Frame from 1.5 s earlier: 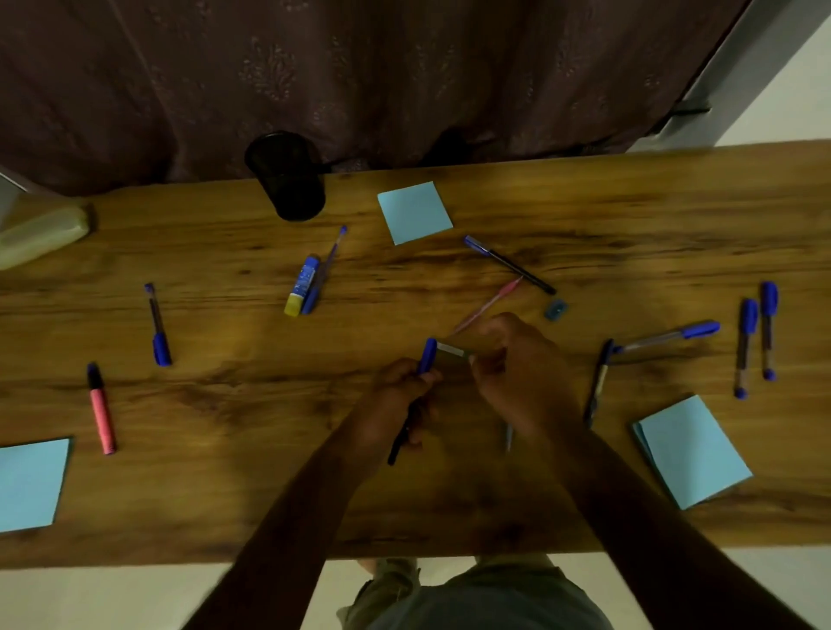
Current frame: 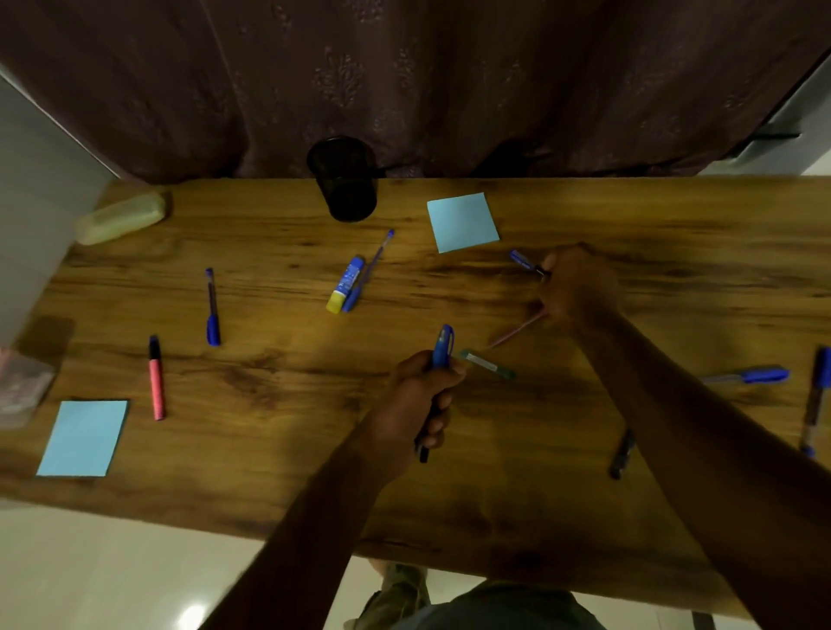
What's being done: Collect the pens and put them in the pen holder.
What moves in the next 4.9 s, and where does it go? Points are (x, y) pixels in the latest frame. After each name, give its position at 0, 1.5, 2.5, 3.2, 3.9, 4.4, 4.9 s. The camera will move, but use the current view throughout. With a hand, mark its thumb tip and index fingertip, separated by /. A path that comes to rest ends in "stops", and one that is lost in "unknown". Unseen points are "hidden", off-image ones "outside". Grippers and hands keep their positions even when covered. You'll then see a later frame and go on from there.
black pen with blue cap: (435, 390) (413, 341) (420, 308) (473, 333) (526, 343) (542, 364) (535, 364)
slim teal pen: hidden (408, 354) hidden hidden (503, 348) (521, 366) (514, 366)
dark slim pen: (545, 274) (433, 346) (407, 360) hidden hidden hidden hidden
thin pink pen: (522, 326) (510, 326) (424, 290) (491, 333) (532, 354) (550, 371) (543, 368)
black and white pen: (625, 451) (625, 451) (625, 451) (625, 451) (672, 420) (619, 370) (601, 368)
blue-capped ballpoint pen: (734, 377) (734, 377) (734, 377) (734, 377) (734, 377) (734, 377) (715, 387)
left hand: (461, 371)/(461, 373) (439, 334)/(432, 318) (424, 301)/(462, 321) (469, 296)/(522, 322) (548, 344)/(544, 341) (563, 348)/(575, 366) (555, 383)/(555, 359)
right hand: (542, 284)/(543, 272) (503, 328)/(492, 313) (429, 291)/(411, 269) (469, 315)/(479, 291) (635, 398)/(667, 400) (560, 353)/(564, 347) (700, 351)/(730, 350)

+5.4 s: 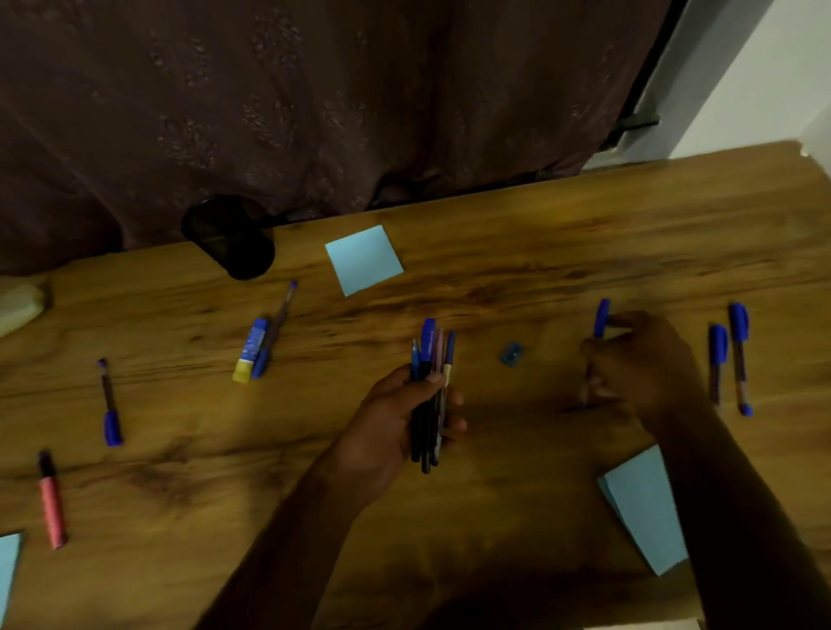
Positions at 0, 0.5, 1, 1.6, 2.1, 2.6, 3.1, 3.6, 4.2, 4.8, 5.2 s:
black pen with blue cap: (426, 390) (309, 322) (177, 156) (194, 191) (207, 217) stops
slim teal pen: (414, 394) (287, 320) (151, 164) hidden hidden hidden hidden hidden hidden hidden hidden
thin pink pen: (439, 383) (319, 318) (192, 158) (210, 189) (223, 211) stops
blue-capped ballpoint pen: (593, 352) (313, 317) (179, 158) (189, 205) (196, 239) (196, 239) (196, 239) (196, 239) (196, 239) hidden hidden
blue-capped ballpoint pen: (717, 370) (717, 370) (717, 370) (717, 370) (717, 370) (708, 375) (699, 380) (609, 335) (336, 341) (150, 415) (64, 423)
blue-capped ballpoint pen: (741, 359) (741, 359) (741, 359) (741, 359) (741, 359) (741, 359) (771, 349) (715, 340) (362, 334) (232, 354) (151, 359)
blue-capped ballpoint pen: (275, 329) (275, 329) (275, 329) (275, 329) (275, 329) (275, 329) (275, 329) (275, 329) (275, 329) (266, 328) (221, 338)
left hand: (443, 380)/(454, 369) (298, 309)/(310, 287) (170, 173)/(179, 160) (204, 216)/(195, 183) (301, 244)/(311, 215) (655, 332)/(639, 321) (732, 361)/(701, 351) (643, 326)/(643, 329) (346, 337)/(346, 337) (142, 420)/(151, 422) (58, 420)/(71, 426)
right hand: (583, 341)/(599, 325) (280, 311)/(283, 291) (176, 164)/(169, 151) (217, 201)/(207, 199) (340, 237)/(337, 217) (713, 302)/(716, 284) (745, 352)/(754, 346) (674, 333)/(675, 331) (361, 328)/(357, 339) (271, 355)/(257, 349) (204, 357)/(192, 352)

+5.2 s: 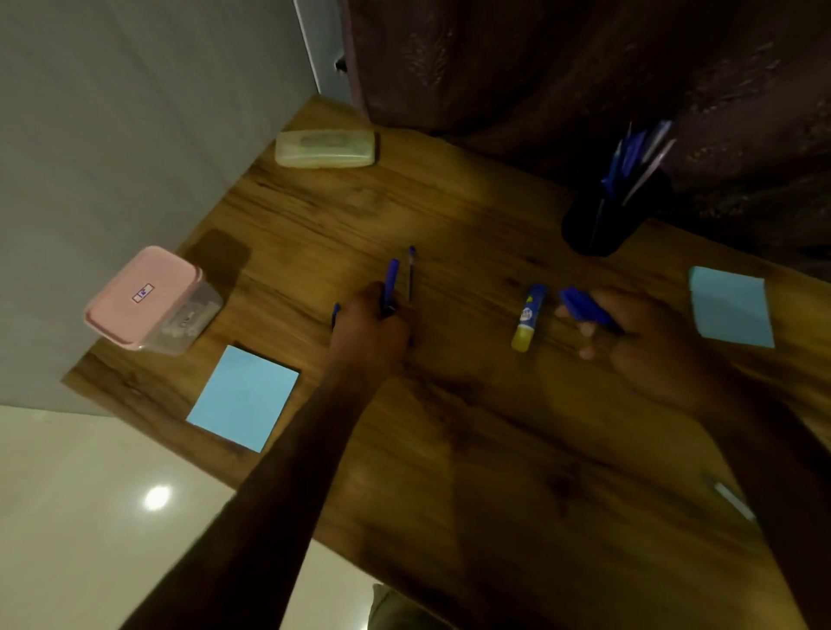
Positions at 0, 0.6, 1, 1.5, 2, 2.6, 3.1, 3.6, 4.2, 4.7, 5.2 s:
blue-capped ballpoint pen: (387, 299) (293, 329) (330, 313) (542, 248) (723, 52) hidden hidden hidden hidden hidden hidden
blue-capped ballpoint pen: (608, 325) (417, 314) (434, 264) (602, 278) (757, 81) hidden hidden hidden hidden hidden hidden
blue-capped ballpoint pen: (602, 320) (422, 316) (444, 266) (591, 286) (719, 100) hidden hidden hidden hidden hidden hidden
blue-capped ballpoint pen: (409, 288) (415, 305) (419, 268) (584, 284) (713, 94) hidden hidden hidden hidden hidden hidden
pink marker with black cap: (335, 322) (334, 340) (417, 315) (538, 278) (673, 101) hidden hidden hidden hidden hidden hidden
left hand: (401, 299)/(405, 310) (330, 333)/(322, 336) (362, 320)/(352, 327) (549, 251)/(567, 267) (691, 100)/(678, 91) (637, 164)/(646, 141) (650, 192)/(672, 118) (627, 202)/(652, 130) (637, 214)/(643, 131) (683, 219)/(689, 113) (675, 289)/(743, 188)
right hand: (577, 329)/(558, 313) (410, 328)/(404, 310) (414, 250)/(399, 259) (569, 259)/(547, 261) (711, 114)/(711, 78) (651, 176)/(657, 134) (674, 195)/(680, 142) (670, 187)/(685, 126) (640, 201)/(706, 129) (664, 225)/(725, 115) (726, 296)/(776, 181)

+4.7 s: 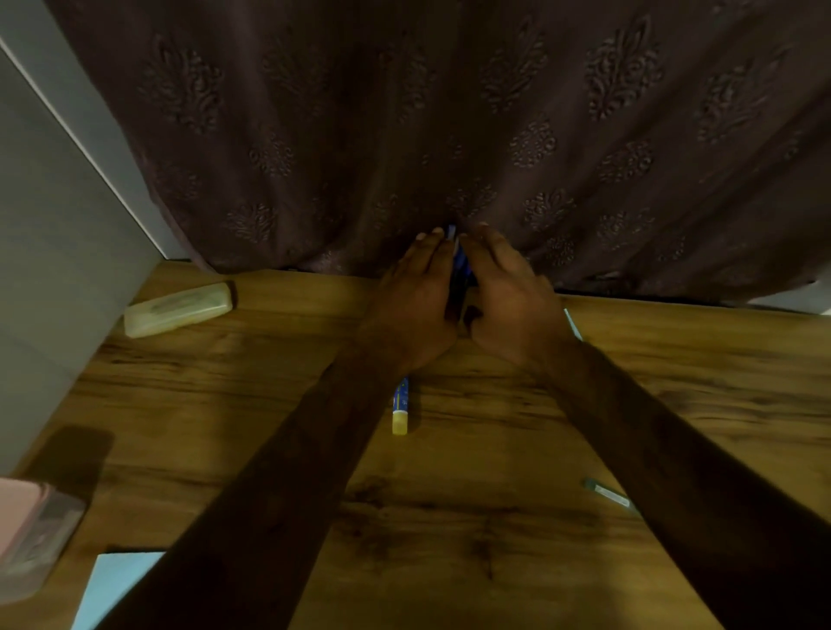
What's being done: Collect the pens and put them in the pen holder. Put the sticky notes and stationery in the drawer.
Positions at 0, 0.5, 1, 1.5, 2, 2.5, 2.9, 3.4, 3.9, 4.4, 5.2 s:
wooden drawer: hidden hidden hidden hidden hidden hidden (413, 593) (413, 593) (385, 602) outside outside
left hand: (467, 303)/(445, 231) (481, 355)/(491, 275) (631, 513)/(636, 421) (681, 575)/(692, 498) outside/(622, 548) outside outside outside outside outside outside
right hand: (462, 308)/(467, 227) (514, 349)/(506, 268) (679, 493)/(665, 414) outside outside/(761, 585) outside outside outside outside outside outside

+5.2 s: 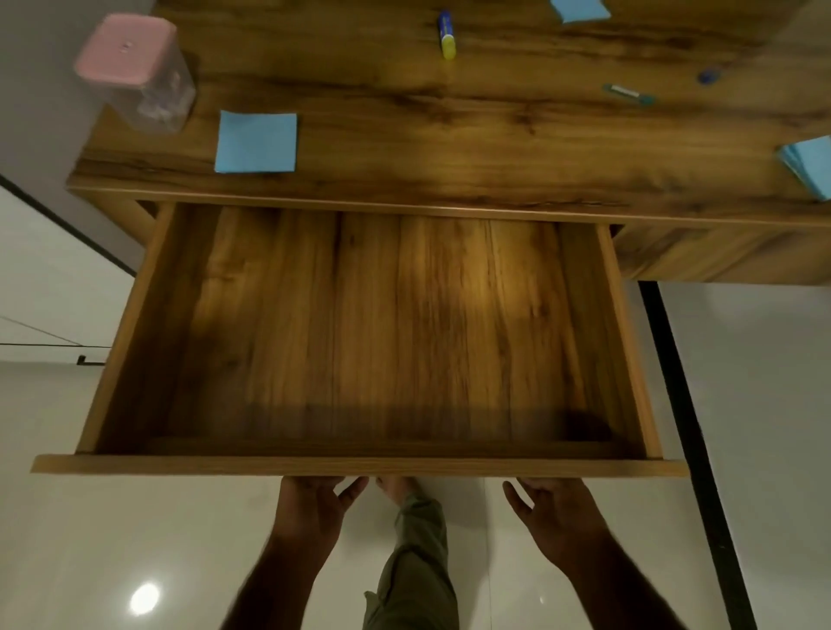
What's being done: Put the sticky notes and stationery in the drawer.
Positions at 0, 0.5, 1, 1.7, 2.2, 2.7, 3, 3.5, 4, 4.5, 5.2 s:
blue sticky note pad: (256, 143) (256, 143) (256, 143) (259, 136) (298, 160) (510, 150) (732, 134) (781, 162) (753, 152) (594, 90) (564, 61)
blue sticky note pad: (810, 166) (810, 166) (810, 166) (810, 166) (810, 166) (810, 166) (810, 166) outside (797, 156) (641, 101) (601, 72)
left hand: (321, 446)/(337, 431) (352, 512)/(358, 501) (318, 357)/(331, 359) (276, 161)/(219, 137) (292, 175)/(258, 141) (529, 175)/(499, 125) (723, 151)/(710, 118) (794, 173)/(767, 152) (769, 163)/(741, 144) (613, 92)/(588, 72) (584, 50)/(549, 48)
right hand: (526, 477)/(528, 459) (523, 516)/(518, 508) (386, 372)/(380, 353) (271, 161)/(285, 96) (300, 194)/(314, 134) (529, 170)/(529, 133) (784, 147)/(810, 68) (827, 187)/outside (817, 150)/(823, 129) (654, 90)/(639, 61) outside

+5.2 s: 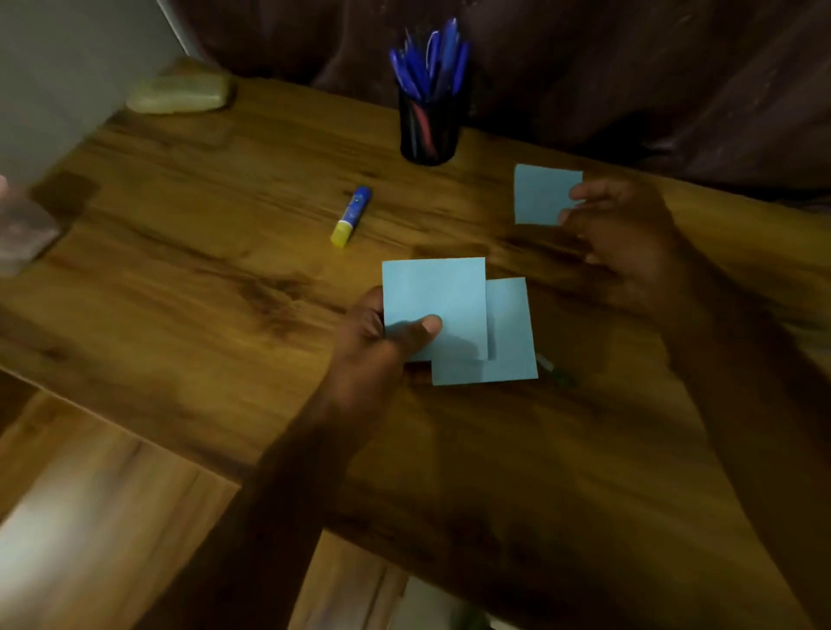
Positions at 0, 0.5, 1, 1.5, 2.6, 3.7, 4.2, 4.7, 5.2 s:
blue sticky note pad: (435, 309) (448, 279) (438, 280) (355, 338) outside outside outside outside (291, 583)
blue sticky note pad: (491, 333) (497, 299) (490, 294) (429, 340) outside outside outside outside outside
blue sticky note pad: (549, 196) (546, 196) (558, 203) (578, 215) outside outside stops
left hand: (438, 319)/(422, 285) (452, 288)/(433, 260) (445, 292)/(426, 264) (363, 358)/(353, 327) outside outside outside/(98, 629) outside/(180, 623) outside
right hand: (556, 210)/(569, 188) (538, 219)/(553, 156) (546, 227)/(580, 162) (562, 226)/(581, 190) outside outside outside outside/(258, 592) (295, 606)/(307, 551)

